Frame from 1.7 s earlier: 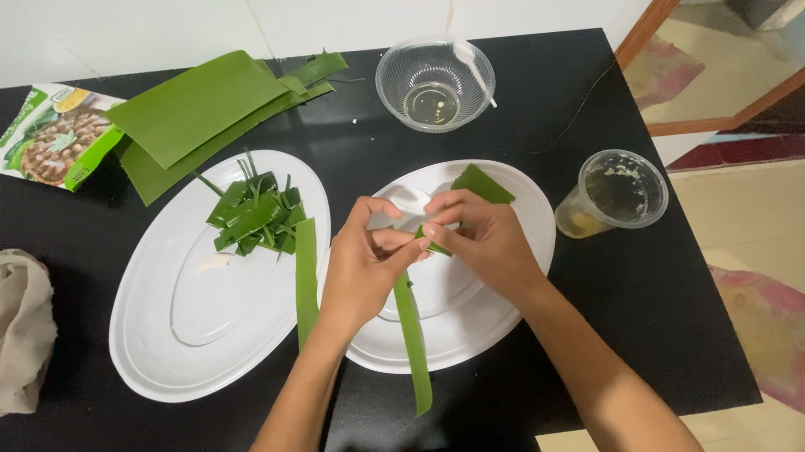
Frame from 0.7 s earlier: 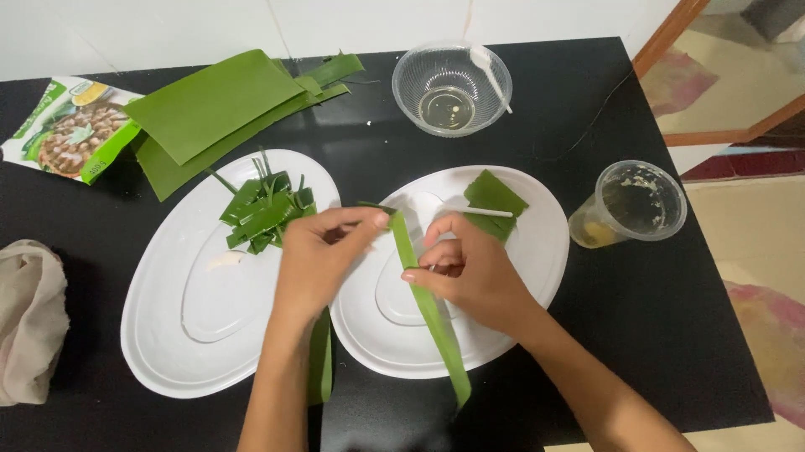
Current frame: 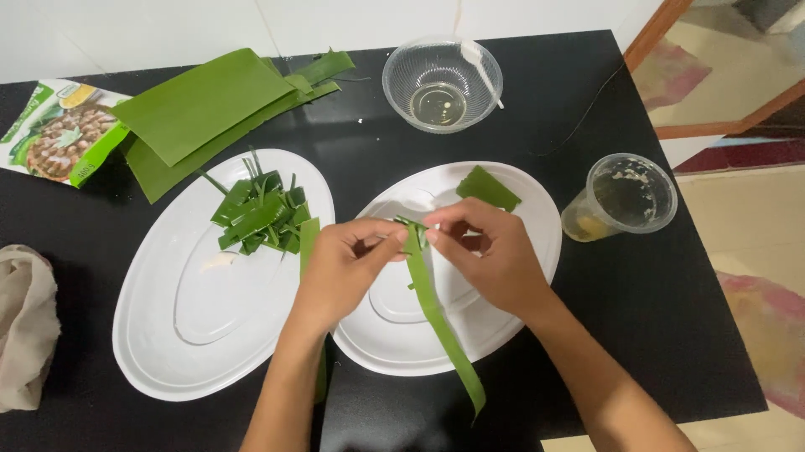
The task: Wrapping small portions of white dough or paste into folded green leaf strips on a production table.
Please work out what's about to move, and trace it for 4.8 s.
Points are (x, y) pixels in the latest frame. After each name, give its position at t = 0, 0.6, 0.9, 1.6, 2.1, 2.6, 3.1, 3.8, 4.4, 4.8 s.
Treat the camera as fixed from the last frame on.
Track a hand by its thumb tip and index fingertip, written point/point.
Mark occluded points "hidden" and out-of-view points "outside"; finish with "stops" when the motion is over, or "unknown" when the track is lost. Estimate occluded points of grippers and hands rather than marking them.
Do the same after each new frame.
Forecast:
small folded green leaf packet: (413, 229) (414, 231) (408, 227) (357, 203) (323, 187) (421, 239) (436, 267) (448, 258) (450, 260) (441, 253)
long green leaf strip: (439, 320) (441, 329) (441, 315) (374, 276) (329, 251) stops
thin green leaf tie: hidden hidden hidden (450, 272) (446, 274) (437, 239) (446, 238) (448, 243) stops
left hand: (412, 235)/(418, 230) (420, 248)/(427, 245) (407, 245)/(413, 239) (220, 291)/(213, 261) (309, 206)/(321, 198) (419, 237)/(437, 216) (436, 272)/(442, 263) (449, 261)/(451, 256) (446, 264)/(448, 261) (443, 258)/(440, 254)
right hand: (430, 236)/(426, 226) (428, 245)/(427, 242) (433, 229)/(434, 229) (450, 211)/(456, 212) (443, 221)/(445, 209) (454, 212)/(452, 201) (452, 218)/(454, 201) (443, 232)/(442, 225) (445, 234)/(440, 229) (446, 237)/(442, 232)

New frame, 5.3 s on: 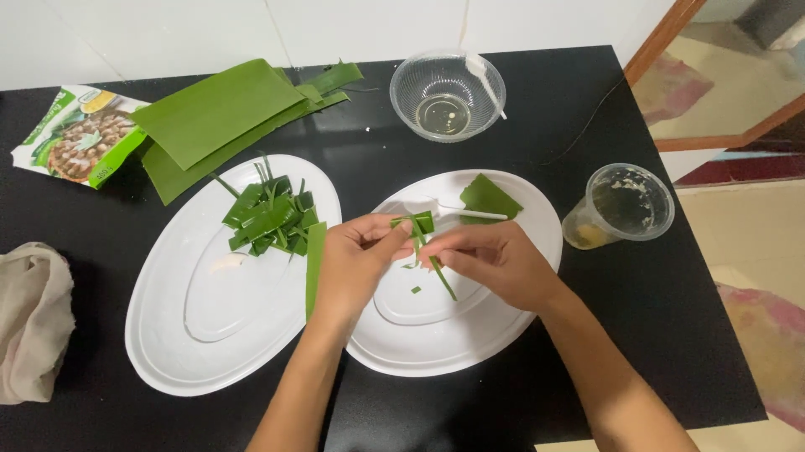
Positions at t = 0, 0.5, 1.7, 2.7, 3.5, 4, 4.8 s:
small folded green leaf packet: (416, 223) (415, 219) (436, 268) (432, 254) (425, 260) (431, 250) (433, 259)
thin green leaf tie: (428, 254) (426, 254) (435, 251) (439, 238) (437, 247) (435, 240) (433, 241)
left hand: (419, 226)/(422, 226) (404, 223)/(407, 219) (434, 273)/(434, 267) (439, 273)/(417, 245) (424, 280)/(420, 282) (433, 256)/(423, 258) (422, 250)/(403, 223)
right hand: (436, 259)/(420, 253) (429, 272)/(425, 244) (448, 248)/(428, 230) (437, 251)/(436, 244) (430, 260)/(434, 255) (441, 256)/(445, 255) (440, 255)/(439, 251)

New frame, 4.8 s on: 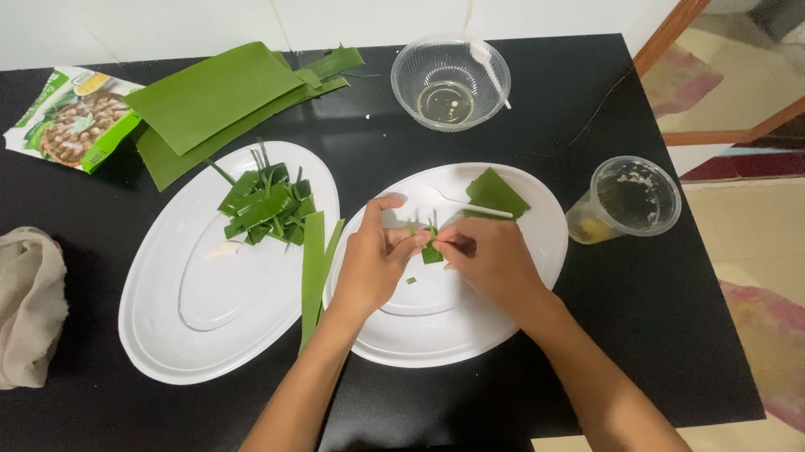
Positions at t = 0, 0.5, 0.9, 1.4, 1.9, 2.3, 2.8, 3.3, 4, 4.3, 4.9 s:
left hand: (421, 241)/(402, 213) (425, 235)/(419, 230) (424, 241)/(416, 229) (431, 237)/(433, 234) (436, 271)/(433, 236) (427, 243)/(431, 238) (424, 238)/(429, 239) (421, 236)/(426, 241) (425, 247)/(429, 241) (426, 251)/(425, 242) (428, 251)/(418, 248)
right hand: (439, 247)/(438, 243) (437, 247)/(437, 240) (439, 247)/(438, 243) (437, 249)/(432, 245) (439, 246)/(442, 242) (437, 251)/(438, 205) (436, 240)/(431, 225) (436, 246)/(430, 247) (434, 248)/(440, 245) (431, 249)/(431, 243) (447, 239)/(444, 240)

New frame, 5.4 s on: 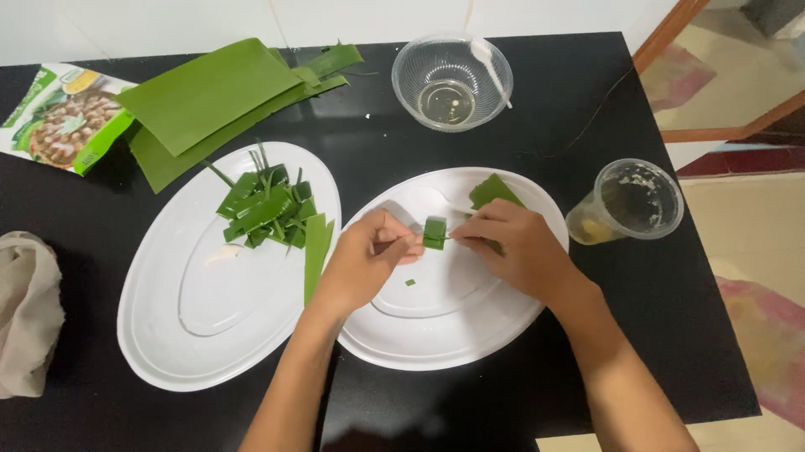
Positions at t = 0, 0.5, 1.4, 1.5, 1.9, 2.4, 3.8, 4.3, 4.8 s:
small folded green leaf packet: (434, 234) (436, 227) (432, 229) (431, 229) (431, 224) (429, 222) (433, 232) (418, 226) (260, 194)
thin green leaf tie: (439, 237) (445, 233) (441, 232) (427, 226) (420, 225) (439, 227) (433, 237) (424, 232) hidden
left hand: (413, 242)/(418, 241) (403, 227)/(404, 229) (405, 223)/(409, 225) (403, 223)/(405, 224) (428, 235)/(408, 220) (421, 233)/(391, 191) (429, 248)/(404, 211) (411, 240)/(392, 203) (240, 205)/(246, 192)
right hand: (463, 237)/(459, 237) (459, 238)/(449, 210) (461, 236)/(445, 218) (462, 240)/(442, 231) (458, 245)/(437, 240) (446, 246)/(451, 220) (433, 240)/(435, 235) (431, 241)/(429, 232) (473, 212)/(470, 201)

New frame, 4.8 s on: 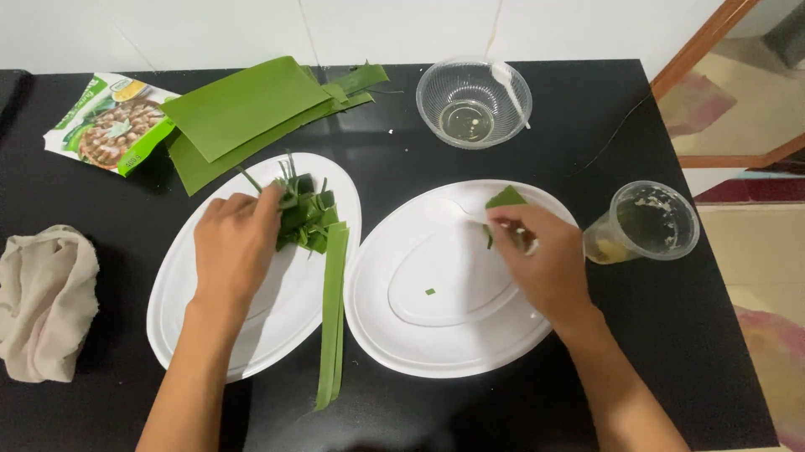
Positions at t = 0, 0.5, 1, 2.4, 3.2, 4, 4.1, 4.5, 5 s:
rectangular green leaf piece: (507, 200) (507, 219) (476, 211) (433, 270) (448, 278) stops
white plastic spoon: (469, 215) (469, 215) hidden (489, 120) (476, 264) (449, 241) (406, 243) (258, 251) (242, 252)
left hand: (267, 210)/(274, 198) (304, 221)/(309, 200) (468, 237)/(459, 221) (415, 292)/(420, 285) (416, 308)/(421, 297) (403, 312)/(414, 295) (324, 307)/(331, 276) (240, 269)/(235, 259) (237, 268)/(232, 259)
right hand: (490, 226)/(488, 215) (519, 226)/(527, 202) (478, 229)/(480, 220) (535, 133)/(517, 136) (505, 270)/(481, 258) (484, 256)/(468, 251) (451, 263)/(419, 249) (310, 256)/(282, 246) (278, 264)/(274, 273)

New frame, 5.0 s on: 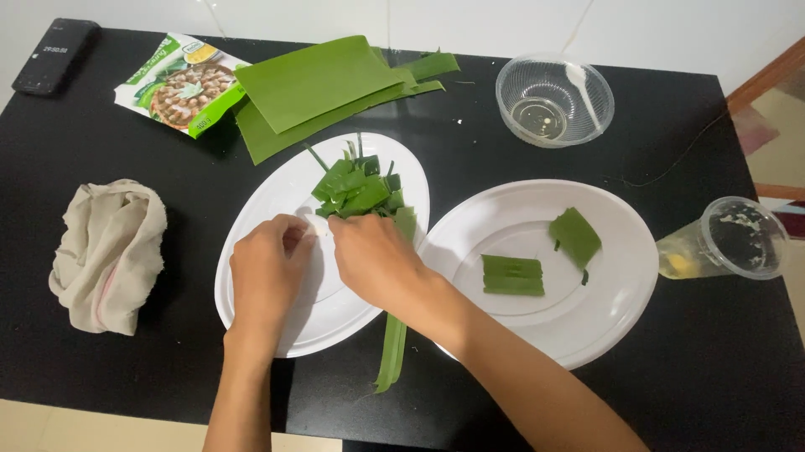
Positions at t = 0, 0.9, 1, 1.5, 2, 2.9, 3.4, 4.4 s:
white plastic spoon: (321, 225) (425, 211) (483, 211) (553, 201) (553, 201) hidden hidden hidden
small piece of white dough: (312, 231) (335, 220) (380, 220) (538, 222) (538, 235) (544, 242) (534, 228) (539, 243)
left hand: (307, 241)/(301, 232) (339, 232)/(340, 211) (386, 235)/(383, 209) (545, 227)/(530, 203) (559, 244)/(538, 212) (549, 249)/(533, 213) (551, 241)/(540, 220) (543, 251)/(520, 220)
right hand: (350, 241)/(341, 250) (441, 212)/(433, 204) (498, 213)/(488, 211) (536, 247)/(541, 211) (541, 240)/(539, 227) (537, 249)/(536, 231) (541, 234)/(541, 219) (532, 250)/(528, 235)

